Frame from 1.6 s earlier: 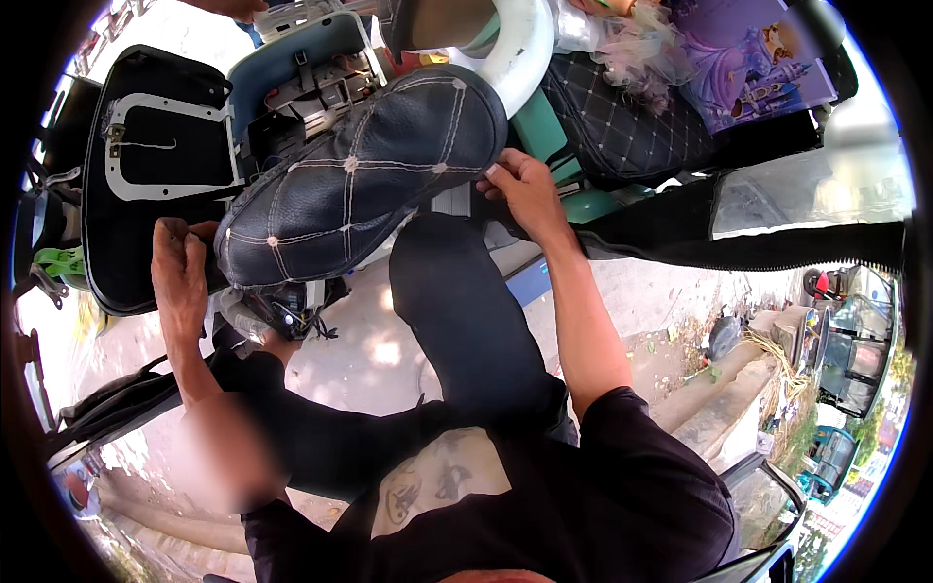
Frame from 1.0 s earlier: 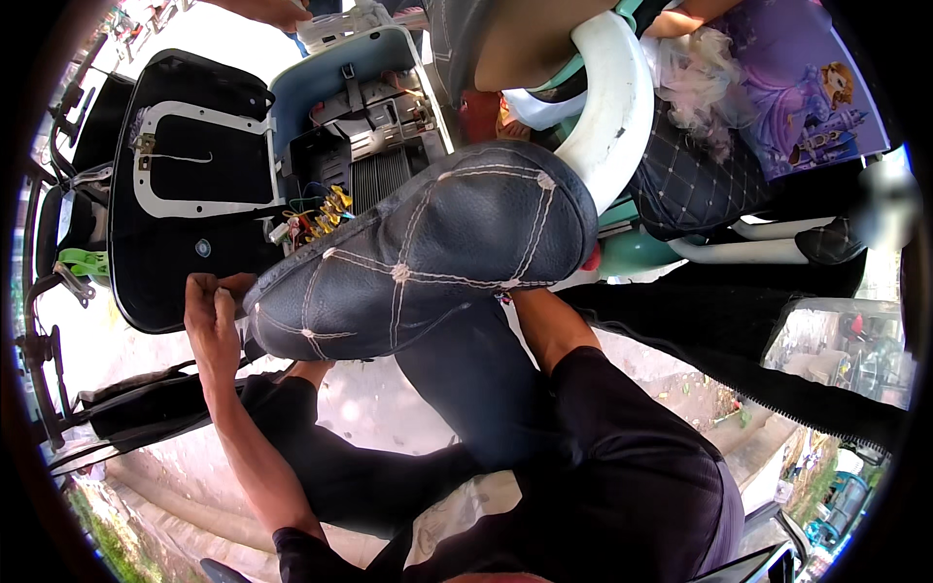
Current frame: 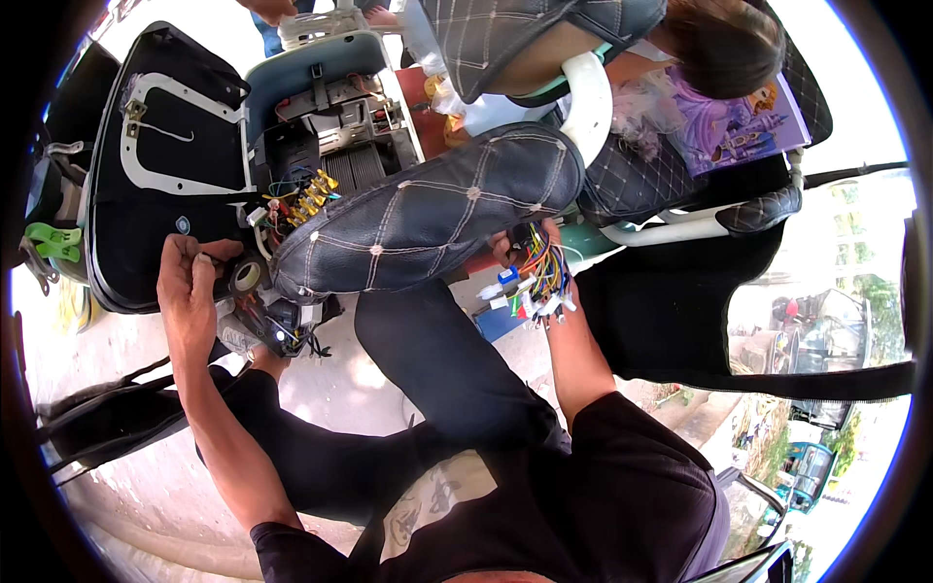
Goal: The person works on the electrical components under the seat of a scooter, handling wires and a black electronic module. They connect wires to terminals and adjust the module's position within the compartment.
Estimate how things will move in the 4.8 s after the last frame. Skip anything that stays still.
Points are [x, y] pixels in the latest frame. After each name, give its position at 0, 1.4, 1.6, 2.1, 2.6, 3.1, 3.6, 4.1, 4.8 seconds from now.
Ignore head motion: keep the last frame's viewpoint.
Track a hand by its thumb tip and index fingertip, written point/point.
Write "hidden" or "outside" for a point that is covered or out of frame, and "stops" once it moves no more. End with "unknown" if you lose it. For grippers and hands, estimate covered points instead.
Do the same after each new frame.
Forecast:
roll of black electrical tape: [246, 275] [242, 261] [262, 228] [282, 177] [283, 182] [286, 171] [280, 97] [299, 62] [278, 102]
left hand: [198, 253]/[200, 256] [211, 252]/[211, 252] [218, 216]/[222, 218] [236, 166]/[245, 174] [255, 170]/[263, 176] [252, 168]/[253, 174] [270, 176]/[262, 167] [292, 201]/[290, 155] [312, 155]/[245, 106]
right hand: [545, 199]/[492, 212] [426, 147]/[421, 158] [470, 184]/[469, 179] [321, 153]/[321, 152] [302, 175]/[310, 161] [298, 158]/[294, 140] [298, 116]/[289, 96] [310, 85]/[309, 62] [293, 135]/[281, 109]

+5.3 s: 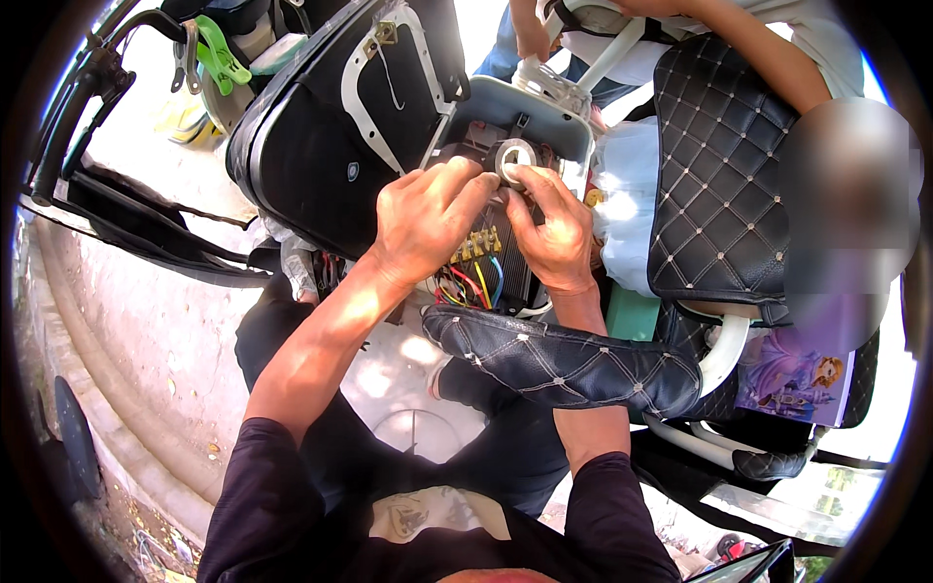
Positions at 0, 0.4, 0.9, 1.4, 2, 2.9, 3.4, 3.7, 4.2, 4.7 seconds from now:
roll of black electrical tape: [513, 159] [520, 158] [508, 158] [539, 167] [584, 216] hidden hidden hidden hidden hidden
short strip of black tape: hidden hidden hidden hidden [394, 184] [352, 207] [359, 210] [363, 207] [370, 209] [385, 213]
left hand: [478, 192]/[487, 181] [488, 188]/[492, 178] [497, 192]/[503, 183] [479, 190]/[479, 183] [383, 181]/[392, 174] [342, 216]/[356, 198] [347, 217]/[362, 201] [351, 214]/[363, 197] [357, 214]/[371, 201] [377, 217]/[387, 205]
right hand: [511, 195]/[515, 168] [516, 188]/[523, 162] [512, 188]/[516, 169] [554, 171]/[539, 170] [583, 197]/[577, 199] [617, 329]/[626, 308] [597, 269]/[617, 248] [578, 261]/[596, 239] [545, 256]/[553, 240] [525, 261]/[525, 255]

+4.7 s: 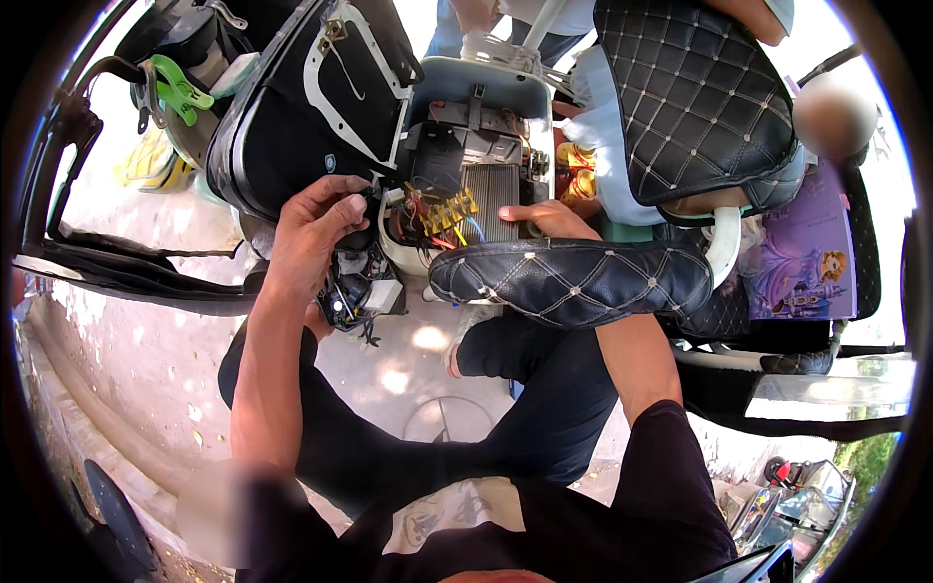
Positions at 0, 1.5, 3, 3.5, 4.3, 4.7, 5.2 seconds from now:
black finned controller module: [491, 201] [502, 163] [504, 177] stops
yellow terminal block with wires: [450, 211] [469, 242] hidden hidden hidden hidden hidden
left hand: [361, 198]/[368, 187] [423, 170]/[426, 165] [471, 205]/[480, 196] [466, 213]/[482, 192] [464, 251]/[491, 201] [468, 250]/[496, 179] [476, 246]/[513, 176]
right hand: [511, 219]/[510, 215] [556, 210]/[548, 188] [566, 210]/[550, 190] [565, 209]/[548, 190] stops

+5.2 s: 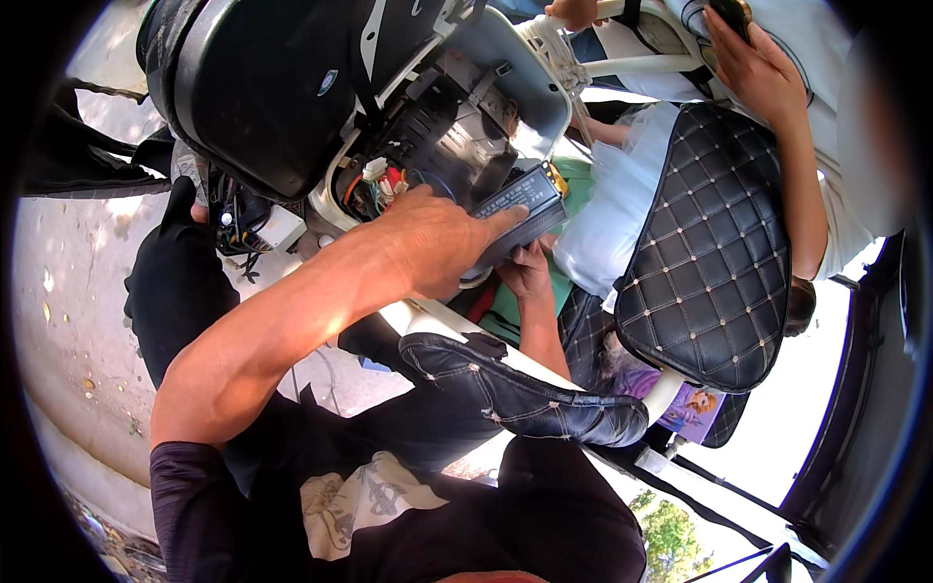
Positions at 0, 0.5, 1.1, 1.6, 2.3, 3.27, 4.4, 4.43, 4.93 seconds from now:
left hand: [436, 264]/[513, 209] [440, 272]/[501, 209] [412, 282]/[478, 210] [413, 279]/[469, 219] [406, 275]/[466, 229] [399, 290]/[465, 238] stops

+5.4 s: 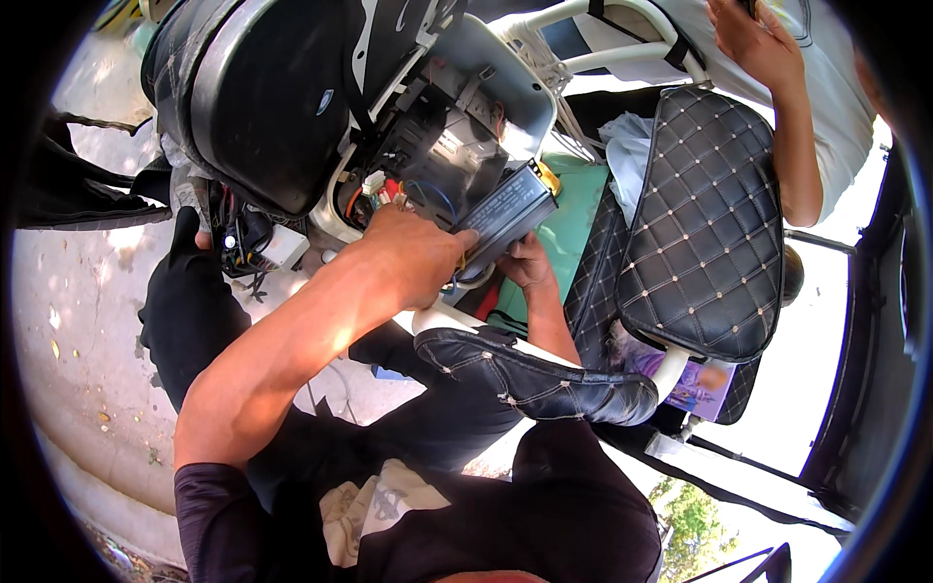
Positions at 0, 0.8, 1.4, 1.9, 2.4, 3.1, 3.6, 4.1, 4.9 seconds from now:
black finned controller module: [504, 216] [504, 217] [505, 216] [504, 214] [504, 214] [506, 207] [474, 202] [468, 201] [478, 210]
yellow terminal block with wires: hidden hidden hidden hidden hidden hidden [418, 221] [414, 208] [442, 227]
left hand: [407, 290]/[464, 237] [412, 295]/[471, 232] [410, 296]/[470, 233] [409, 299]/[473, 232] [417, 287]/[489, 223] [440, 256]/[501, 204] [388, 185]/[422, 122] [408, 181]/[423, 148] [422, 174]/[436, 153]
right hand: [515, 247]/[497, 210] [514, 247]/[494, 210] [513, 246]/[494, 209] [513, 247]/[493, 210] [512, 246]/[494, 206] [508, 242]/[490, 205] [486, 211]/[484, 214] [492, 200]/[504, 198] [448, 191]/[451, 179]

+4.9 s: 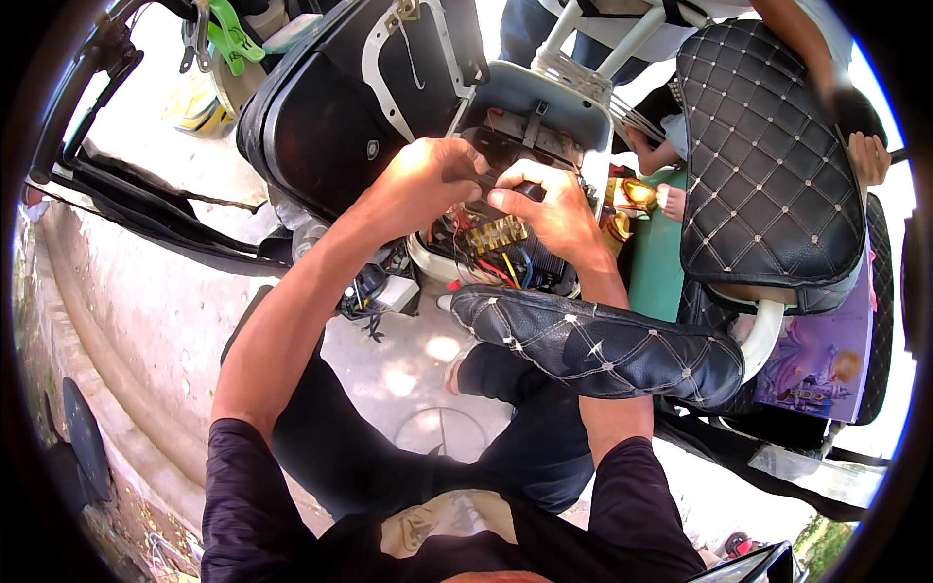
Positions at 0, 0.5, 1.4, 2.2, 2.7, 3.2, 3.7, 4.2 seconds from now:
short strip of black tape: [487, 181] [483, 173] [500, 197] [511, 205] hidden hidden hidden hidden
left hand: [469, 192]/[478, 173] [471, 183]/[475, 165] [473, 195]/[476, 190] [483, 206]/[485, 200] [495, 209]/[501, 199] [496, 216]/[516, 190] [488, 215]/[490, 199] [484, 215]/[493, 205]
right hand: [492, 200]/[499, 192] [500, 182]/[507, 182] [513, 218]/[520, 201] [513, 223]/[508, 217] stops

